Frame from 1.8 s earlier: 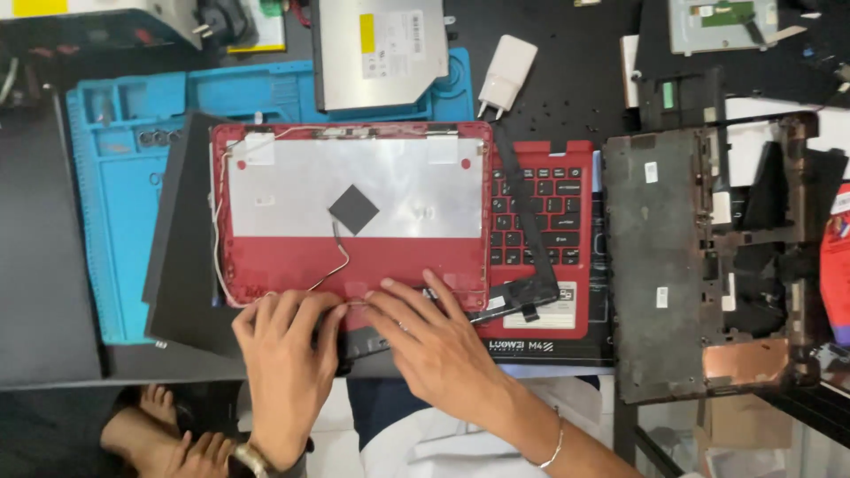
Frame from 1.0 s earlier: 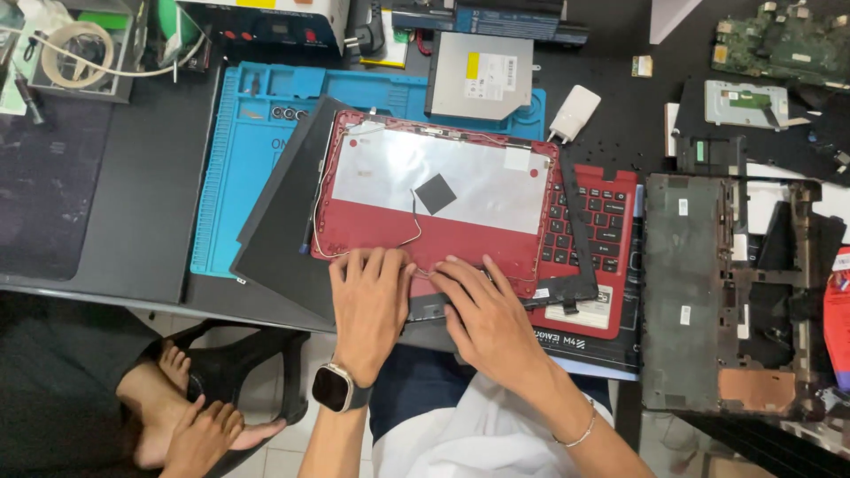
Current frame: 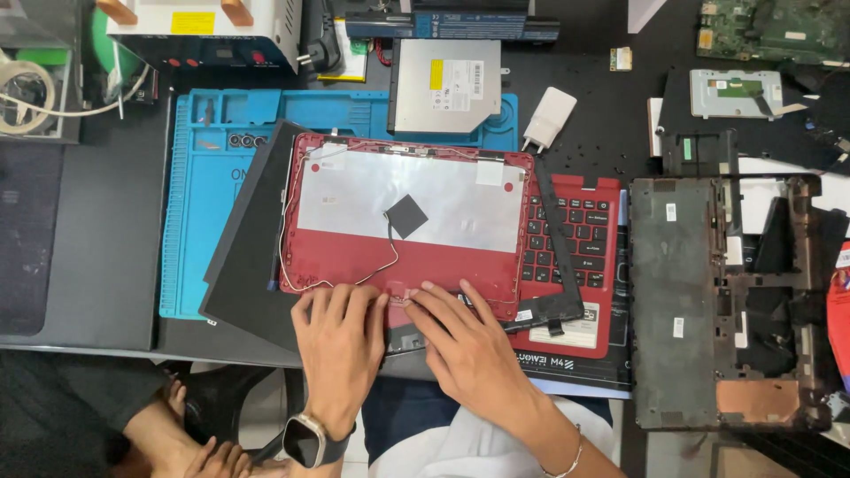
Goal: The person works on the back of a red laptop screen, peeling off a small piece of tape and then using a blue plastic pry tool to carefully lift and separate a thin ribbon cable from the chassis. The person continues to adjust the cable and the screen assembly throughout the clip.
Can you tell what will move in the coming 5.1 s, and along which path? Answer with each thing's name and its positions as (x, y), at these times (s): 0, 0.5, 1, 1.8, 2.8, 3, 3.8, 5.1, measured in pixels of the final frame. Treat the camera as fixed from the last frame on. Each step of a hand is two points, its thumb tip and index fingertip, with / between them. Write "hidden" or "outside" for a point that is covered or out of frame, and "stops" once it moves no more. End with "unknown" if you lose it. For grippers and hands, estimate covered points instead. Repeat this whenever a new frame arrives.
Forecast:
red laptop screen back cover: (405, 226) (406, 224) (405, 223) (404, 219) (407, 220) (408, 221) (401, 214) (427, 180)
thin display cable with connector: (398, 301) (397, 297) (389, 299) (388, 297) (379, 298) (381, 298) (400, 299) (398, 289)
left hand: (382, 299)/(375, 294) (376, 304)/(371, 295) (361, 305)/(359, 292) (347, 322)/(355, 290) (336, 296)/(330, 281) (340, 304)/(334, 292) (351, 307)/(344, 296) (360, 302)/(340, 273)
right hand: (431, 346)/(410, 306) (430, 350)/(404, 305) (430, 354)/(401, 306) (429, 348)/(398, 303) (432, 344)/(399, 302) (434, 348)/(401, 302) (471, 316)/(464, 290) (580, 248)/(592, 224)

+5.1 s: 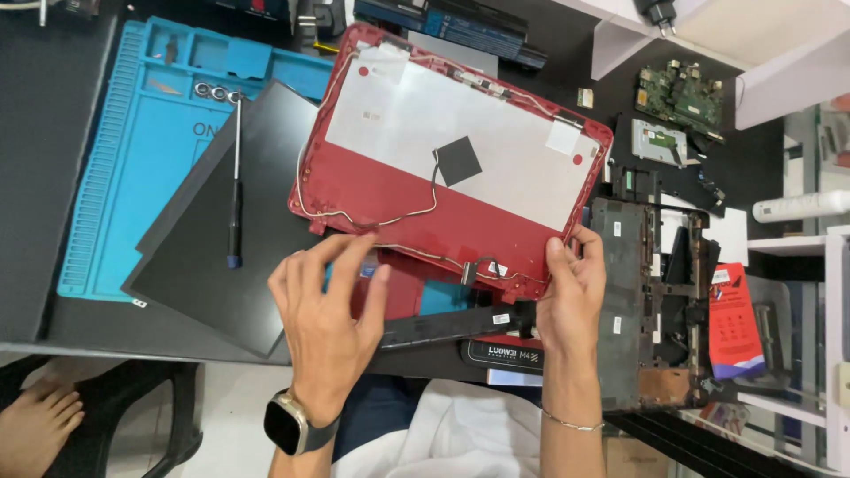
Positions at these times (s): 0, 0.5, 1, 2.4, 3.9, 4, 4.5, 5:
red laptop screen back cover: (449, 162) (490, 153) (487, 148) (429, 206) (398, 208) stops
thin display cable with connector: (428, 256) (472, 257) (461, 259) (428, 290) (397, 290) (397, 290) (403, 289) (405, 285)
left hand: (382, 269)/(370, 236) (442, 259)/(447, 241) (441, 254)/(427, 247) (378, 303)/(401, 284) (375, 296)/(376, 283) (381, 291)/(376, 283) (394, 287)/(388, 283) (397, 280)/(388, 277)
right hand: (559, 242)/(565, 225) (599, 248)/(608, 230) (589, 258)/(606, 237) (544, 259)/(548, 243) (425, 315)/(418, 292) (424, 319)/(414, 292) (428, 327)/(412, 292) (431, 327)/(414, 292)

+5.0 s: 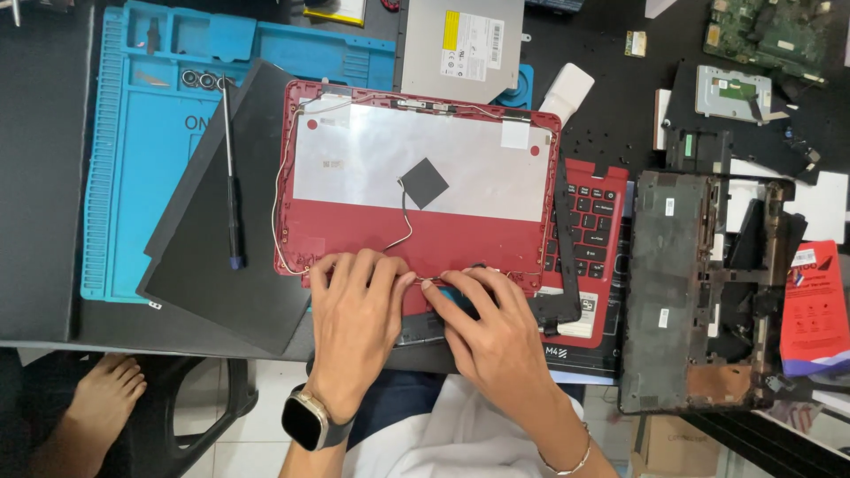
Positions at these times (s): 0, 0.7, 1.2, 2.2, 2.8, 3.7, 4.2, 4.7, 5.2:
left hand: (411, 274)/(401, 271) (387, 273)/(378, 266) (367, 285)/(360, 278) (403, 286)/(393, 279) (399, 277)/(402, 263) (424, 258)/(421, 253) (412, 264)/(407, 258) (403, 272)/(406, 258) (397, 281)/(393, 273)

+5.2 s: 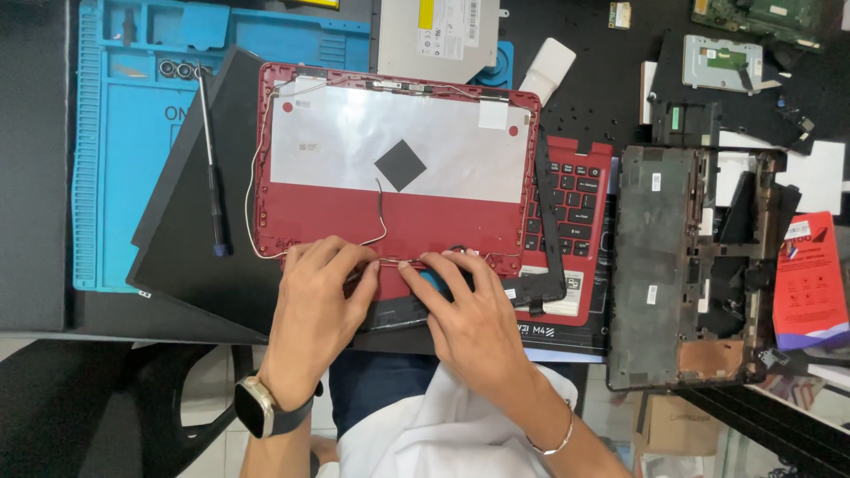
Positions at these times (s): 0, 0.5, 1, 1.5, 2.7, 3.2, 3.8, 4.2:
thin display cable with connector: (394, 260) (391, 262) (392, 261) (413, 263) (417, 263) (417, 264) (419, 266) (429, 267)
left hand: (374, 266)/(370, 258) (367, 257)/(363, 254) (370, 251)/(374, 243) (362, 269)/(364, 250) (362, 268)/(361, 253) (361, 267)/(360, 254) (363, 269)/(362, 256) (414, 300)/(424, 271)
right hand: (435, 310)/(405, 265) (430, 316)/(398, 265) (431, 317)/(399, 268) (496, 278)/(492, 256) (484, 253)/(484, 244) (488, 265)/(488, 256) (484, 286)/(484, 286) (480, 288)/(478, 285)

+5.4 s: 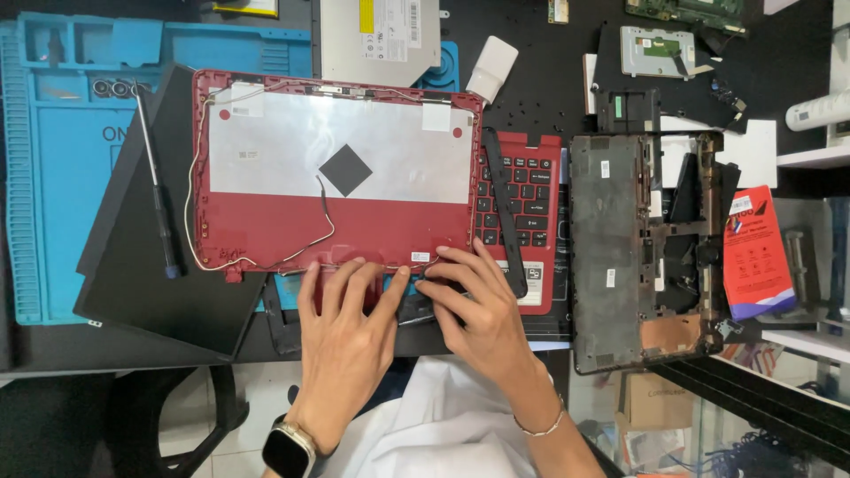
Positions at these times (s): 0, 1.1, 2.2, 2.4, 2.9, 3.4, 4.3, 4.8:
thin display cable with connector: (390, 268) (380, 272) (352, 275) (352, 273) (359, 269) stops
left hand: (389, 316)/(402, 267) (363, 311)/(359, 268) (274, 291)/(259, 259) (274, 292)/(260, 260) (283, 290)/(269, 258) (290, 290)/(277, 256) (275, 291)/(260, 258) (268, 287)/(251, 251)
right hand: (438, 301)/(425, 287) (444, 300)/(431, 287) (445, 297)/(431, 287) (447, 296)/(434, 284) (473, 294)/(460, 281) (482, 293)/(471, 280) (485, 288)/(474, 274) (484, 275)/(475, 261)

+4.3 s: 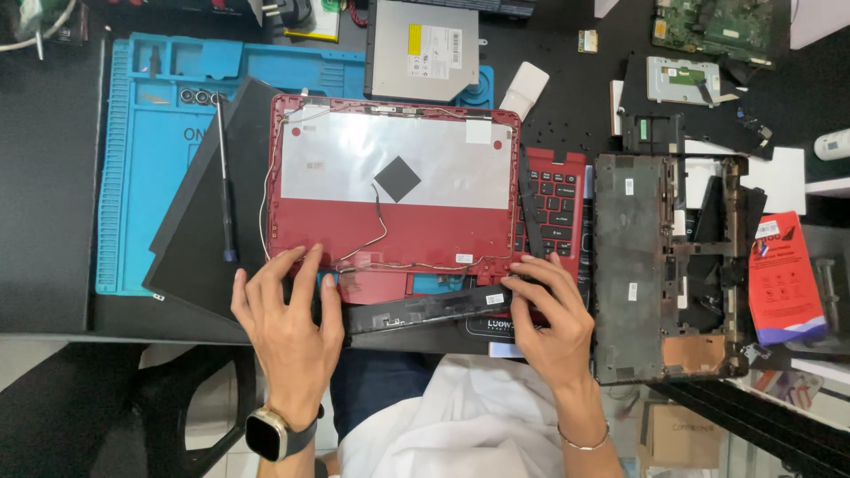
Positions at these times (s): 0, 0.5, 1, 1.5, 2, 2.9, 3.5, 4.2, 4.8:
red laptop screen back cover: (392, 186) (393, 186) (391, 187) (391, 186) (390, 187) (400, 196) (419, 186) (461, 198) (515, 241)
left hand: (329, 280)/(319, 250) (322, 277)/(311, 244) (294, 259)/(268, 226) (293, 242)/(261, 207) (290, 205)/(258, 167) (298, 146)/(274, 108) (342, 115)/(331, 94) (371, 116)/(361, 104) (450, 167)/(449, 152)
right hand: (518, 291)/(509, 277) (518, 279)/(510, 265) (520, 251)/(523, 227) (512, 242)/(521, 213) (509, 225)/(520, 196) (509, 142)/(522, 108) (546, 138)/(572, 112) (614, 141)/(639, 127) (650, 195)/(669, 189)

